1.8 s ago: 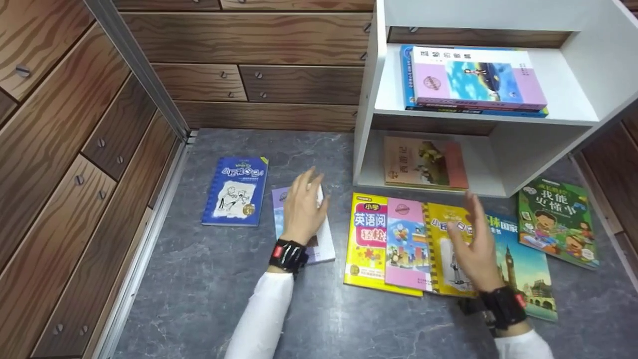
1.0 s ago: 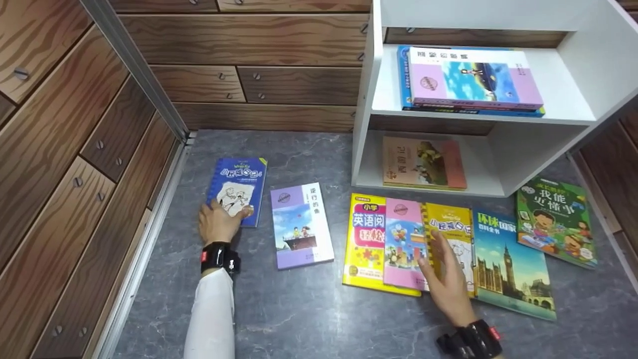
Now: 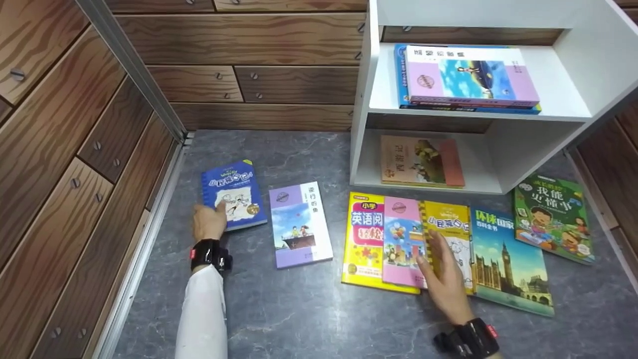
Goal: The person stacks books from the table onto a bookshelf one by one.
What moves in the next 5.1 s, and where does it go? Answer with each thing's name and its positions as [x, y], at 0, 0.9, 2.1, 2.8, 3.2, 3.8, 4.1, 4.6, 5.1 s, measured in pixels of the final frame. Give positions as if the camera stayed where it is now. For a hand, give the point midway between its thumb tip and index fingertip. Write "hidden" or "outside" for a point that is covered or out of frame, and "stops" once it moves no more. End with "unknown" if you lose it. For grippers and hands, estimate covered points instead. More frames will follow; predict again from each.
blue Wimpy Kid book: [233, 194] [263, 190] [359, 210] [370, 209] [378, 218] [371, 234] [370, 219] [366, 199] [385, 205]
left hand: [225, 209] [248, 202] [337, 221] [346, 218] [330, 199] [341, 204] [330, 200] [327, 200] [354, 210]
right hand: [432, 244] [416, 242] [398, 219] [409, 209] [413, 211] [403, 216] [423, 207] [414, 214] [419, 223]

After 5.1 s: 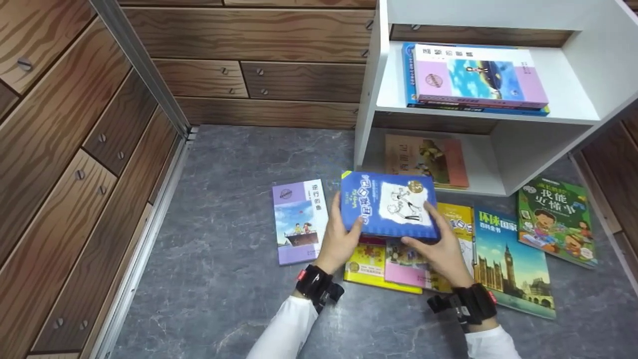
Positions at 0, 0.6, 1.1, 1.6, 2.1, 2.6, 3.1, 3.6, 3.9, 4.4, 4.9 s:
blue Wimpy Kid book: [389, 204] [417, 195] [423, 185] [423, 176] [425, 169] [425, 162] stops
left hand: [358, 208] [393, 207] [399, 195] [398, 189] [398, 184] [396, 181] [396, 188] stops
right hand: [423, 222] [449, 212] [455, 201] [457, 195] [458, 187] [458, 182] stops

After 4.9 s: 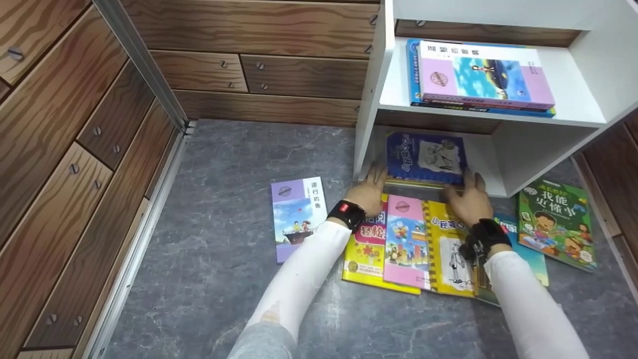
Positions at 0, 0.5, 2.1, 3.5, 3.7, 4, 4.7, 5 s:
green cartoon children's book: [556, 223] [556, 223] [555, 218] [562, 237] [560, 241] [526, 233] [396, 236] [380, 251]
right hand: [462, 181] [487, 194] [575, 244] [593, 260] [590, 264] [560, 255] [443, 235] [422, 242]

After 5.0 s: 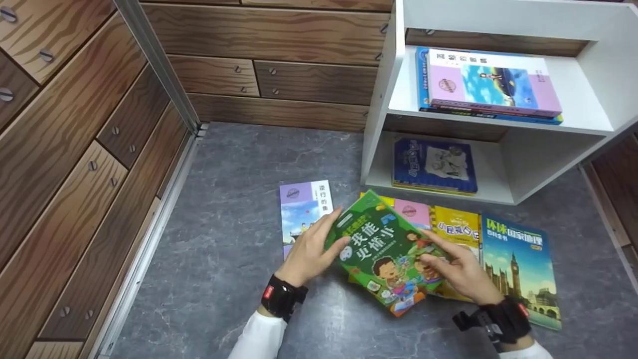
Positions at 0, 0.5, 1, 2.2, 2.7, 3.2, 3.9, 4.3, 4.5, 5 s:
green cartoon children's book: [387, 253] [383, 252] [391, 235] [432, 197] [477, 159] [496, 121] [495, 84] stops
left hand: [354, 227] [349, 231] [347, 223] [393, 212] [426, 183] [448, 140] [440, 113] [439, 128] stops
right hand: [429, 245] [430, 235] [451, 223] [474, 227] [524, 196] [543, 151] [552, 123] stops

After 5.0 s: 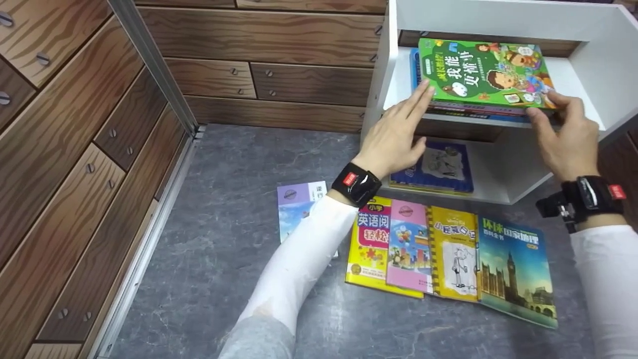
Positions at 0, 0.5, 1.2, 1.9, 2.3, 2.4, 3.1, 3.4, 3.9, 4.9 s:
left hand: [434, 120] [436, 123] [436, 124] [430, 129] [411, 146] [403, 154] [366, 233] [359, 245] [358, 249] [356, 249]
right hand: [542, 108] [542, 108] [539, 108] [550, 114] [551, 140] [550, 154] [536, 244] [535, 263] [532, 273] [530, 279]

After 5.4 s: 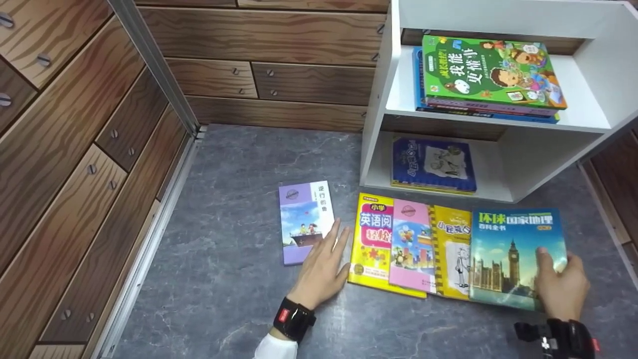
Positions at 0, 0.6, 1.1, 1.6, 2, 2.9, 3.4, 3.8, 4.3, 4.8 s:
teal Big Ben cover book: [517, 259] [449, 240] [403, 245] [390, 250] [387, 247] [389, 220] [394, 217] [406, 215] [418, 217] [430, 204]
left hand: [357, 249] [360, 244] [363, 226] [366, 222] [363, 229] [347, 217] [350, 215] [368, 222] [385, 231] [399, 215]
right hand: [558, 253] [485, 231] [434, 235] [416, 240] [421, 233] [444, 231] [446, 231] [441, 234] [450, 240] [463, 223]

